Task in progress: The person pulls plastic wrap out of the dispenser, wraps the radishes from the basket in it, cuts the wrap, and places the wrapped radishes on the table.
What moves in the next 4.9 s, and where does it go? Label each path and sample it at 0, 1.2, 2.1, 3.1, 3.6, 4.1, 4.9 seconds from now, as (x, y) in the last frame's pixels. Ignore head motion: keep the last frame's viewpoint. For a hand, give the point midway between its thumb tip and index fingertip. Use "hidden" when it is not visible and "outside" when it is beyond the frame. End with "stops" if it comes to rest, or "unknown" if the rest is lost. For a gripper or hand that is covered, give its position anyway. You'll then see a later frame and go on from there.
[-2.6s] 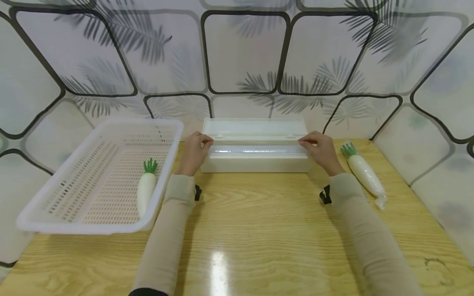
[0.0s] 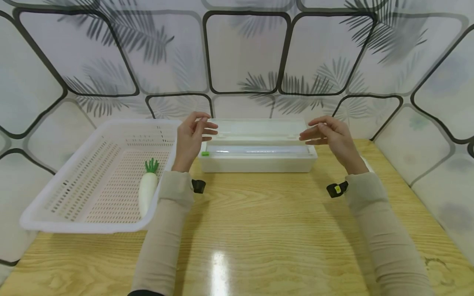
clear plastic wrap sheet: (258, 140) (259, 136) (261, 131) (264, 151) (263, 175) (263, 196) (260, 204)
left hand: (209, 117) (202, 107) (194, 95) (194, 136) (201, 187) (209, 229) (211, 246)
right hand: (312, 124) (326, 110) (348, 96) (354, 136) (349, 181) (328, 217) (309, 238)

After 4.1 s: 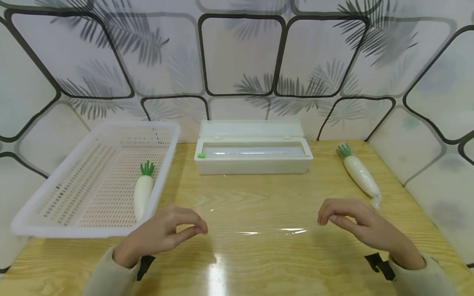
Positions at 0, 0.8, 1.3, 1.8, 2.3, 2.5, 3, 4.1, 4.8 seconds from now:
clear plastic wrap sheet: (259, 197) (257, 205) stops
left hand: (205, 232) (208, 248) (205, 254) (205, 258) (202, 256) (200, 257) (201, 247) (149, 169) (137, 169)
right hand: (323, 218) (305, 239) (307, 242) (306, 251) (311, 251) (313, 252) (308, 235) (304, 184) (294, 180)

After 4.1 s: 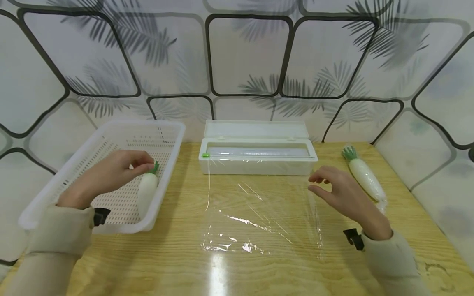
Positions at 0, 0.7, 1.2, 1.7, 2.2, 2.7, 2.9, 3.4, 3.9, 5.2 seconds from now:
white radish with green top: (148, 190) (148, 190) (148, 190) (147, 190) (139, 189) (131, 179) (132, 176) (128, 167) (152, 160) (204, 170)
left hand: (154, 168) (142, 168) (142, 181) (152, 193) (145, 189) (136, 180) (136, 174) (135, 160) (161, 157) (209, 170)
right hand: (309, 186) (299, 182) (297, 194) (293, 190) (264, 173) (244, 164) (237, 162) (236, 160) (237, 155) (235, 155)

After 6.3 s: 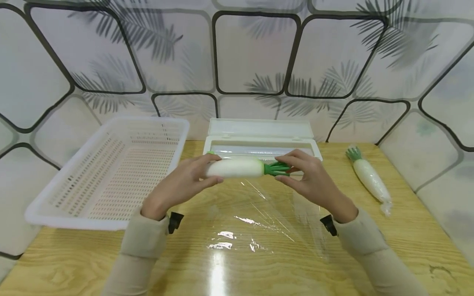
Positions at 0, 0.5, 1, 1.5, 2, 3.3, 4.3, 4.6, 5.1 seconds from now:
white radish with green top: (243, 169) (255, 180) (264, 192) (268, 203) (268, 211) (264, 218) stops
left hand: (223, 170) (233, 182) (242, 190) (245, 200) (245, 208) (238, 211) (207, 248) (208, 247) (207, 238)
right hand: (276, 170) (289, 185) (297, 197) (299, 209) (298, 214) (301, 220) (324, 256) (323, 254) (321, 247)

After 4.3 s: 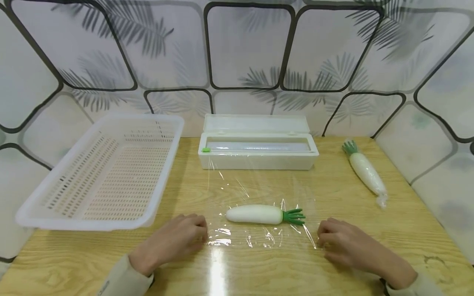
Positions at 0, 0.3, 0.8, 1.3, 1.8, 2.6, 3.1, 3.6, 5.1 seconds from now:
clear plastic wrap sheet: (261, 203) (261, 204) (261, 203) (261, 199) (261, 194) stops
left hand: (205, 246) (205, 244) (204, 236) (203, 233) (204, 226) (204, 214) (205, 210) (205, 216) (226, 221)
right hand: (320, 250) (320, 249) (318, 242) (319, 239) (320, 228) (318, 216) (313, 213) (311, 215) (297, 219)

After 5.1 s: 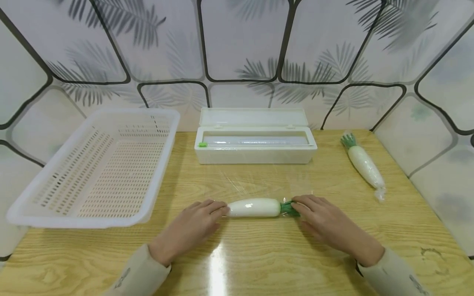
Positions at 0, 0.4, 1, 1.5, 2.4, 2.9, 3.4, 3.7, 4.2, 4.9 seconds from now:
white radish with green top: (259, 208) (260, 205) (259, 198) (257, 193) (258, 186) (257, 183) (256, 181) (256, 180) (255, 174) (256, 170)
clear plastic wrap sheet: (258, 187) (258, 186) (257, 181) (257, 178) (256, 174) (256, 171) (256, 171) (256, 169) (255, 166) (256, 163)
left hand: (224, 217) (226, 211) (227, 199) (229, 191) (231, 185) (229, 182) (228, 179) (226, 177) (224, 178) (228, 175)
right hand: (295, 214) (294, 209) (291, 200) (289, 196) (288, 182) (284, 177) (283, 178) (284, 177) (283, 171) (284, 168)

